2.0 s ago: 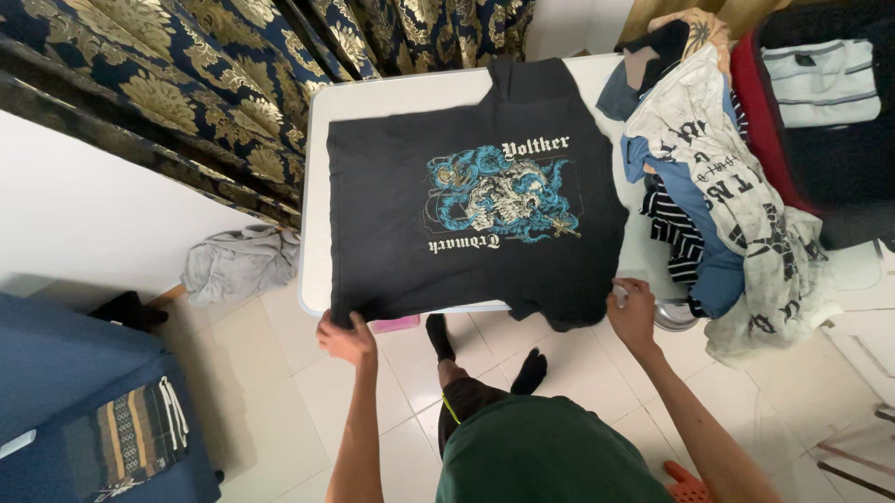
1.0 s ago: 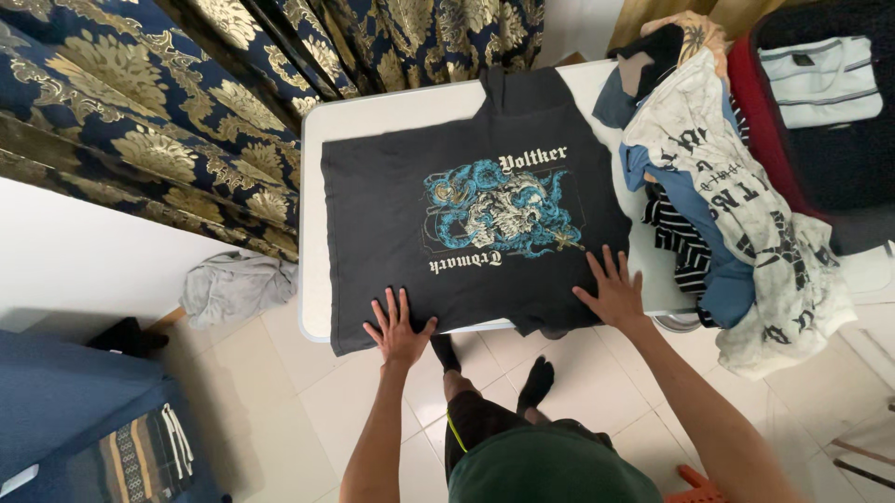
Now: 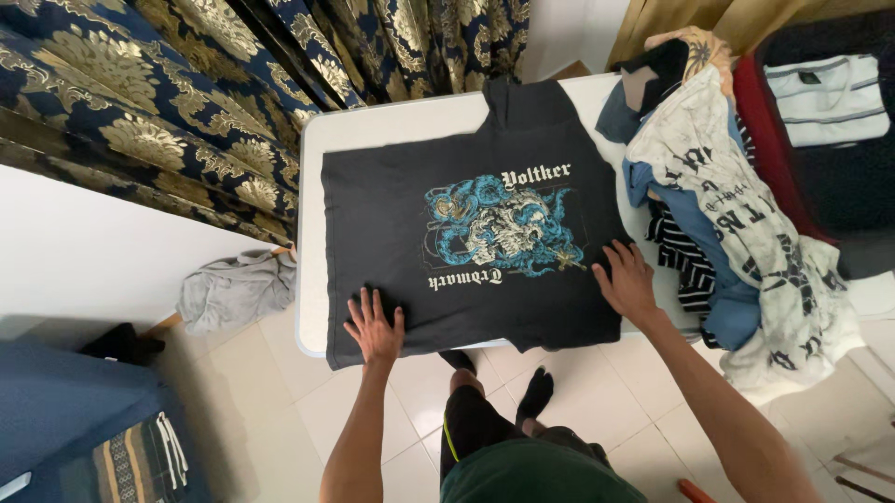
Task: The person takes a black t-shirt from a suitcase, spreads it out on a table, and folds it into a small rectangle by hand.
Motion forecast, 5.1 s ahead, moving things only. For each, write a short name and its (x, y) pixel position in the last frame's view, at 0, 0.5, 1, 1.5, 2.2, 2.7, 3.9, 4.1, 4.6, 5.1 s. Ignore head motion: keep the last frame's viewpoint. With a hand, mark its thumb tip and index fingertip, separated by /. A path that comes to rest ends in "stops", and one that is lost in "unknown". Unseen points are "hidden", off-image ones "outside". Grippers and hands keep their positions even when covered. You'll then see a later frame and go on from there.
left hand: (400, 309)/(374, 291) (367, 279)/(350, 261) (387, 200)/(367, 180) (383, 211)/(358, 194) (429, 321)/(415, 297) (392, 335)/(370, 324) (351, 328)/(353, 329) (340, 332)/(344, 332) (333, 339)/(321, 330) (343, 363)/(344, 339)
right hand: (596, 268)/(609, 248) (588, 184)/(604, 178) (571, 159)/(586, 133) (561, 173)/(578, 146) (609, 297)/(612, 277) (616, 295)/(622, 272) (612, 284)/(620, 289) (619, 280)/(628, 283) (622, 290)/(613, 285) (610, 307)/(610, 298)

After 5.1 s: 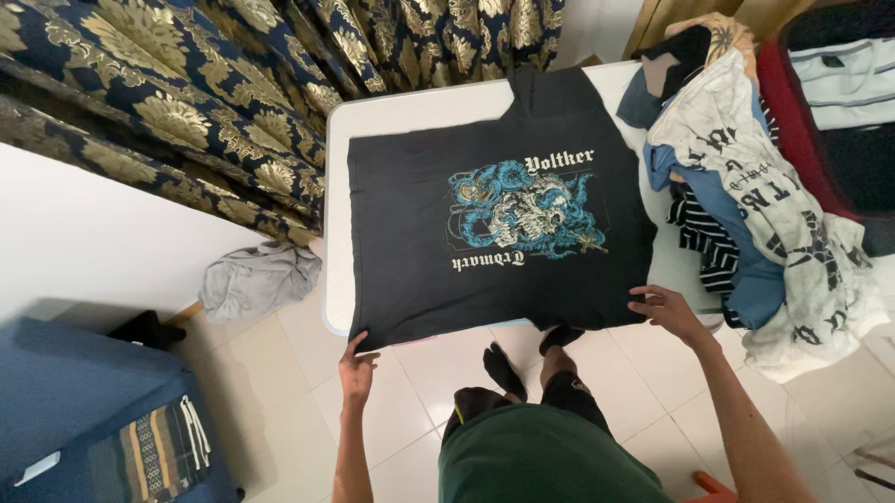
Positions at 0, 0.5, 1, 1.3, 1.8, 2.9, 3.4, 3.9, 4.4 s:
black t-shirt with blue skull print: (503, 224) (504, 224) (503, 228) (503, 221) (497, 210) stops
left hand: (365, 355)/(365, 332) (356, 346)/(355, 334) (350, 336)/(348, 328) (345, 304)/(341, 301) (360, 273)/(352, 282) (355, 268)/(349, 275) (361, 274)/(345, 271) (360, 291)/(362, 267) (363, 291)/(351, 250)
right hand: (633, 304)/(632, 294) (643, 304)/(644, 282) (645, 296)/(642, 278) (649, 254)/(643, 248) (611, 266)/(639, 242) (609, 228)/(626, 218) (615, 226)/(625, 218) (621, 232)/(608, 222) (622, 234)/(618, 207)

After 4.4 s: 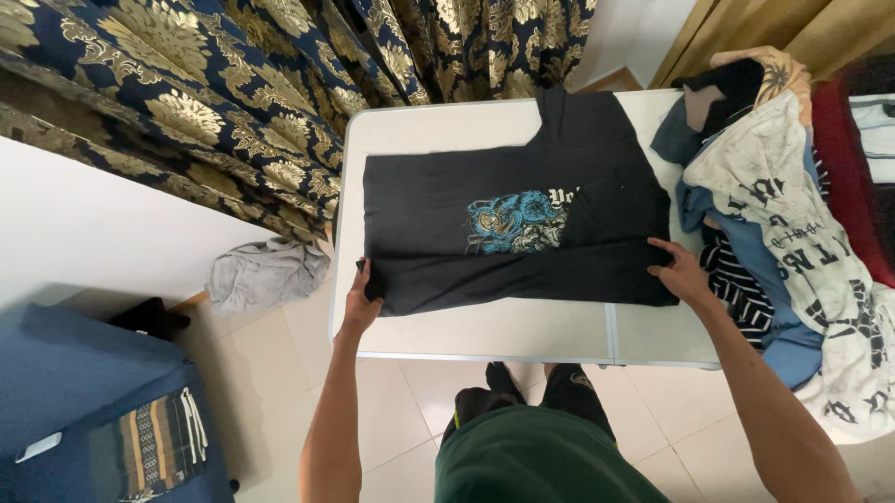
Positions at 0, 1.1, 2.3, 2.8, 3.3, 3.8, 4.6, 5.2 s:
left hand: (374, 300)/(366, 256) (372, 302)/(363, 256) (363, 299)/(371, 270) (448, 308)/(440, 281) (464, 314)/(453, 285) (521, 316)/(508, 283) (579, 243)/(586, 235) (588, 234)/(582, 226)
right hand: (650, 270)/(648, 240) (673, 284)/(666, 234) (656, 280)/(650, 258) (675, 296)/(681, 283) (690, 302)/(695, 290) (615, 312)/(625, 280) (650, 227)/(645, 224) (637, 212)/(643, 211)

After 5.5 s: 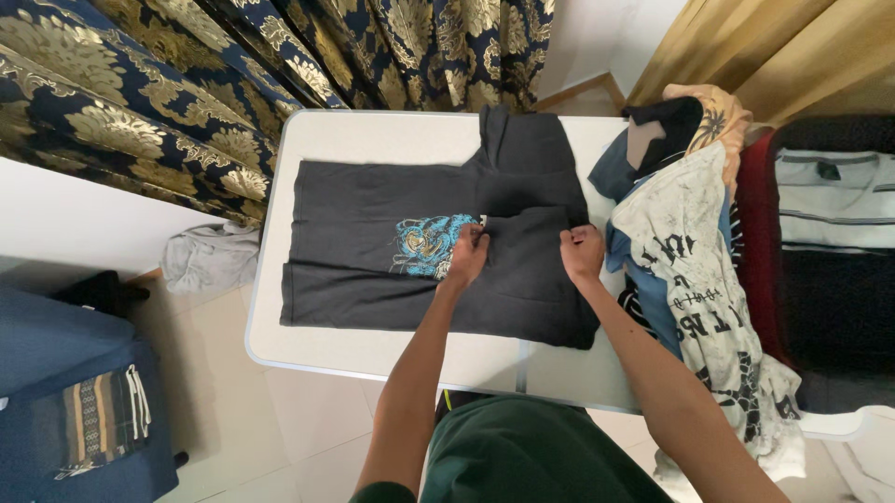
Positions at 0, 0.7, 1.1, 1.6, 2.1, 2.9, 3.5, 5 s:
left hand: (488, 236)/(481, 228) (387, 285)/(392, 271) (393, 277)/(397, 275) (432, 282)/(435, 275) (430, 281)/(435, 271) (445, 283)/(445, 283) (388, 307)/(360, 284) (422, 305)/(414, 289)
right hand: (565, 231)/(571, 233) (566, 309)/(577, 302) (574, 314)/(580, 306) (571, 300)/(581, 298) (572, 297)/(579, 294) (570, 301)/(580, 284) (524, 338)/(532, 313) (569, 332)/(572, 322)

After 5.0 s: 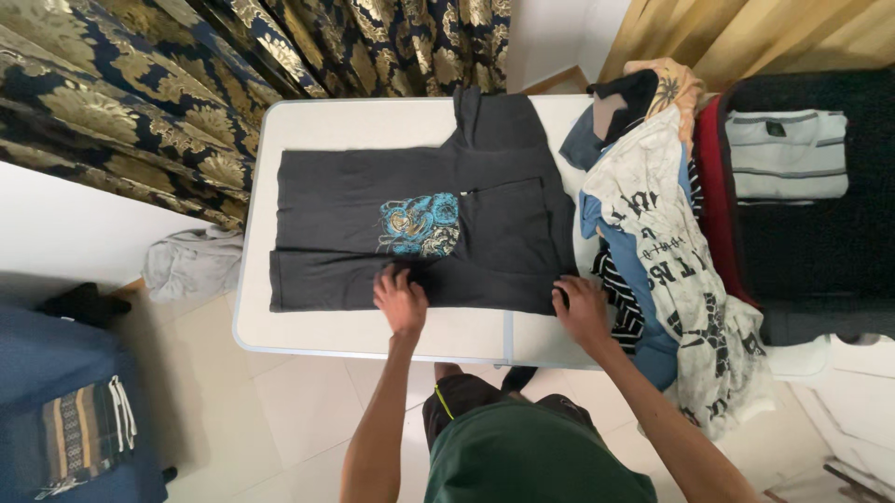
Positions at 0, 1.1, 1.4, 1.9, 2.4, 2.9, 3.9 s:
left hand: (414, 284)/(405, 270) (477, 224)/(466, 215) (467, 214)/(460, 208) (467, 213)/(466, 204) (457, 247)/(464, 240) (475, 293)/(478, 284) (465, 277)/(466, 261)
right hand: (555, 293)/(557, 284) (543, 213)/(548, 207) (547, 209)/(546, 205) (539, 201)/(545, 198) (547, 237)/(546, 240) (552, 287)/(550, 279) (547, 278)/(542, 262)

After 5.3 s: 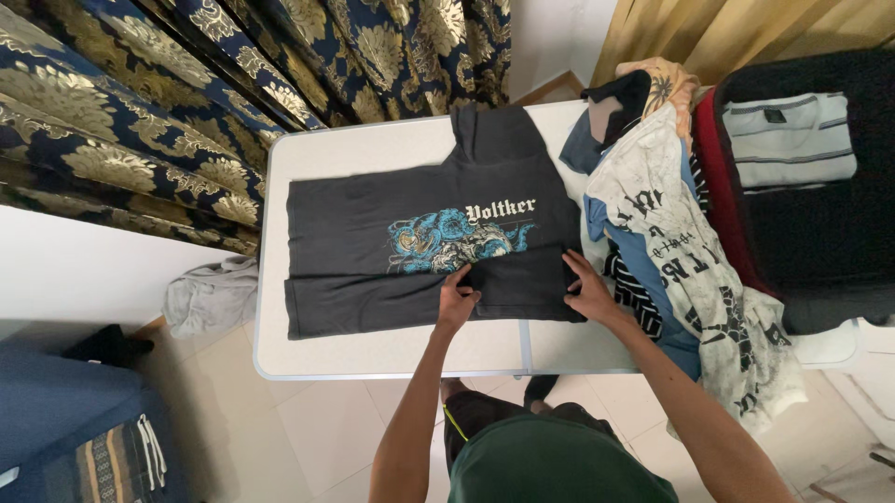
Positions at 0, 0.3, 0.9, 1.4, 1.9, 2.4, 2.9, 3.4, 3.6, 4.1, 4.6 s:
left hand: (479, 296)/(470, 264) (479, 291)/(481, 267) (485, 308)/(481, 269) (447, 296)/(435, 271) (377, 325)/(334, 320) (387, 334)/(339, 334) (395, 333)/(362, 312) (370, 328)/(342, 309) (350, 332)/(316, 322) (477, 328)/(458, 302) (425, 308)/(417, 288)
right hand: (567, 297)/(562, 253) (556, 286)/(557, 266) (519, 292)/(520, 263) (533, 286)/(549, 256) (533, 285)/(550, 249) (547, 276)/(566, 237) (547, 271)/(564, 238) (542, 280)/(554, 242) (542, 282)/(553, 244) (547, 282)/(552, 248) (549, 291)/(551, 257)

